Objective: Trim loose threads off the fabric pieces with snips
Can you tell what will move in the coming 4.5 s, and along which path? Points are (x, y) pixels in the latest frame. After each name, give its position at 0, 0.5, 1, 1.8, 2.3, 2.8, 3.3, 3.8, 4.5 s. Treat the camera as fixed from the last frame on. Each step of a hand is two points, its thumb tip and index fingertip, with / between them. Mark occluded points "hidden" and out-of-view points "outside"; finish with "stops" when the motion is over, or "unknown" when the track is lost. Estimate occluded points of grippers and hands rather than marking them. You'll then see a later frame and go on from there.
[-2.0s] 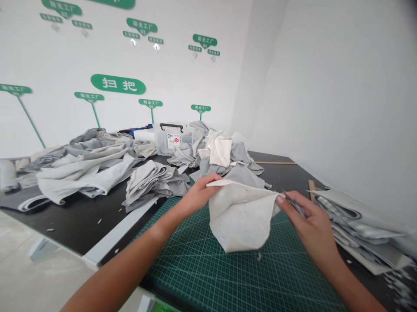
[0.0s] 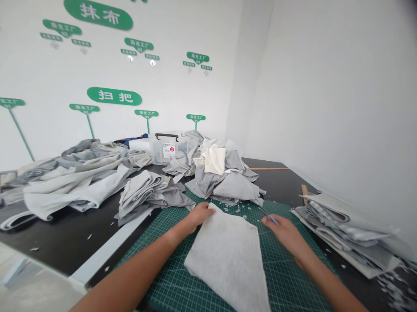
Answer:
light grey fabric piece: (228, 256) (224, 257) (224, 257) (229, 265) (230, 271) stops
blue thread snips: (270, 218) (237, 218) (240, 218) (241, 217) (234, 220) hidden hidden hidden hidden
left hand: (218, 211)/(216, 213) (225, 214)/(225, 218) stops
right hand: (262, 219)/(267, 229) (230, 214)/(227, 212) (231, 213)/(232, 220) (233, 213)/(235, 223) (233, 212)/(234, 223) unknown

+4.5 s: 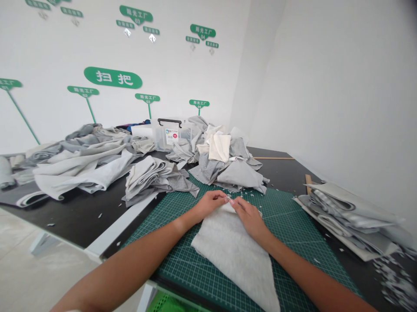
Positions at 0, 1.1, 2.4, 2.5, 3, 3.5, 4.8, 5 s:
light grey fabric piece: (234, 250) (234, 251) (224, 243) (224, 246) (223, 249) (220, 248) stops
blue thread snips: hidden hidden (249, 205) (250, 205) (245, 206) (245, 206) (239, 209) hidden
left hand: (228, 199)/(229, 201) (230, 201)/(230, 204) (218, 204)/(218, 199) (216, 204)/(216, 201) (222, 207)/(224, 202) (227, 205)/(230, 201) (229, 200)/(231, 203) (230, 201)/(231, 204)
right hand: (233, 201)/(237, 211) (235, 199)/(239, 211) (244, 205)/(245, 205) (244, 205)/(245, 207) (240, 207)/(240, 207) (237, 206)/(236, 208) (239, 202)/(242, 214) (237, 203)/(242, 215)

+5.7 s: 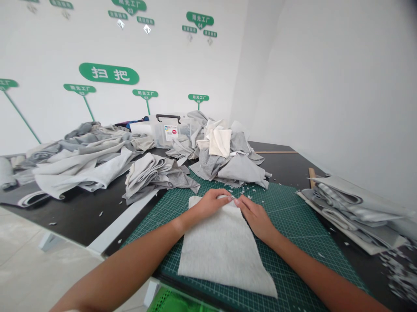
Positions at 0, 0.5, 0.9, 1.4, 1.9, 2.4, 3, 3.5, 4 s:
light grey fabric piece: (221, 247) (221, 247) (221, 247) (210, 221) (203, 193) (219, 216) (213, 240) stops
blue thread snips: hidden hidden hidden (234, 217) (255, 203) (294, 194) (264, 207) (261, 205) (255, 205)
left hand: (231, 198)/(234, 201) (232, 198)/(233, 201) (230, 194)/(233, 197) (210, 167)/(213, 169) (181, 141)/(183, 140) (177, 150)/(178, 151) (240, 201)/(244, 196) (242, 204)/(245, 206) (242, 201)/(244, 203)
right hand: (238, 201)/(243, 211) (239, 201)/(243, 211) (237, 198)/(237, 206) (230, 228)/(238, 228) (246, 207)/(250, 214) (282, 199)/(296, 211) (254, 207)/(255, 214) (253, 203)/(252, 211) (256, 200)/(255, 214)

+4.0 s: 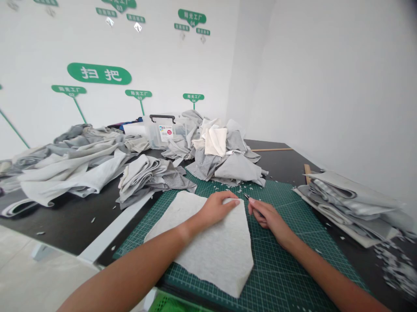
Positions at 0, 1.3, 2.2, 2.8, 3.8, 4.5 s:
right hand: (252, 199)/(252, 213) (247, 206)/(250, 217) stops

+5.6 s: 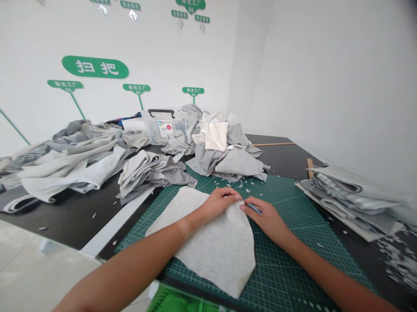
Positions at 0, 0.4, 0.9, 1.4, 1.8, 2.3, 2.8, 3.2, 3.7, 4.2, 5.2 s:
light grey fabric piece: (209, 238) (209, 239) (208, 237) (204, 230) (206, 212) (231, 179) (220, 238) (219, 249) stops
blue thread snips: (253, 208) (254, 208) (254, 207) (250, 207) (248, 211) (326, 169) (263, 191) (255, 201) (258, 200) (250, 202) hidden
left hand: (240, 198)/(242, 199) (239, 196)/(241, 198) (226, 184)/(229, 187) (235, 186)/(236, 193) (218, 164)/(222, 166) (204, 127)/(211, 142) (213, 179)/(217, 170) (243, 197)/(246, 198) (241, 197)/(242, 198) stops
right hand: (243, 206)/(242, 209) (243, 206)/(243, 208) (244, 205)/(244, 207) (241, 207)/(242, 215) (237, 213)/(239, 221) (303, 176)/(331, 196) (255, 190)/(261, 201) (247, 199)/(248, 206) (249, 198)/(248, 204) (252, 195)/(252, 209) (247, 201)/(251, 212)

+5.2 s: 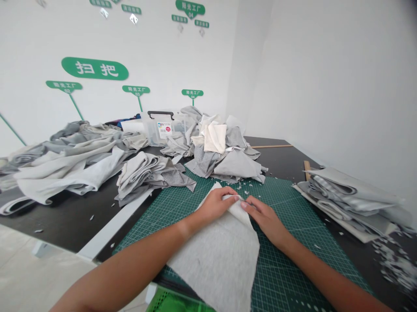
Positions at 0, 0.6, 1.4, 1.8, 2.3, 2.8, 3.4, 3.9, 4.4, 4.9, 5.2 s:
light grey fabric piece: (218, 252) (218, 253) (218, 253) (218, 253) (218, 252) (219, 253) (219, 254) (217, 251) (213, 215) (221, 180) (222, 185)
blue thread snips: hidden hidden hidden hidden hidden hidden hidden (250, 208) (250, 218) (293, 182) (308, 175)
left hand: (237, 197)/(239, 199) (238, 198)/(241, 200) (237, 198)/(240, 201) (237, 198)/(240, 201) (238, 198)/(239, 202) (239, 200)/(241, 204) (239, 200)/(241, 202) (231, 186)/(234, 189) (203, 153)/(207, 154) (179, 136)/(183, 136) unknown
right hand: (245, 203)/(249, 213) (245, 203)/(252, 215) (245, 203)/(252, 215) (245, 203)/(253, 215) (245, 203)/(253, 215) (245, 204)/(251, 216) (246, 202)/(250, 213) (240, 208)/(239, 214) (242, 222)/(247, 229) (280, 184)/(278, 191) (293, 177)/(291, 187)

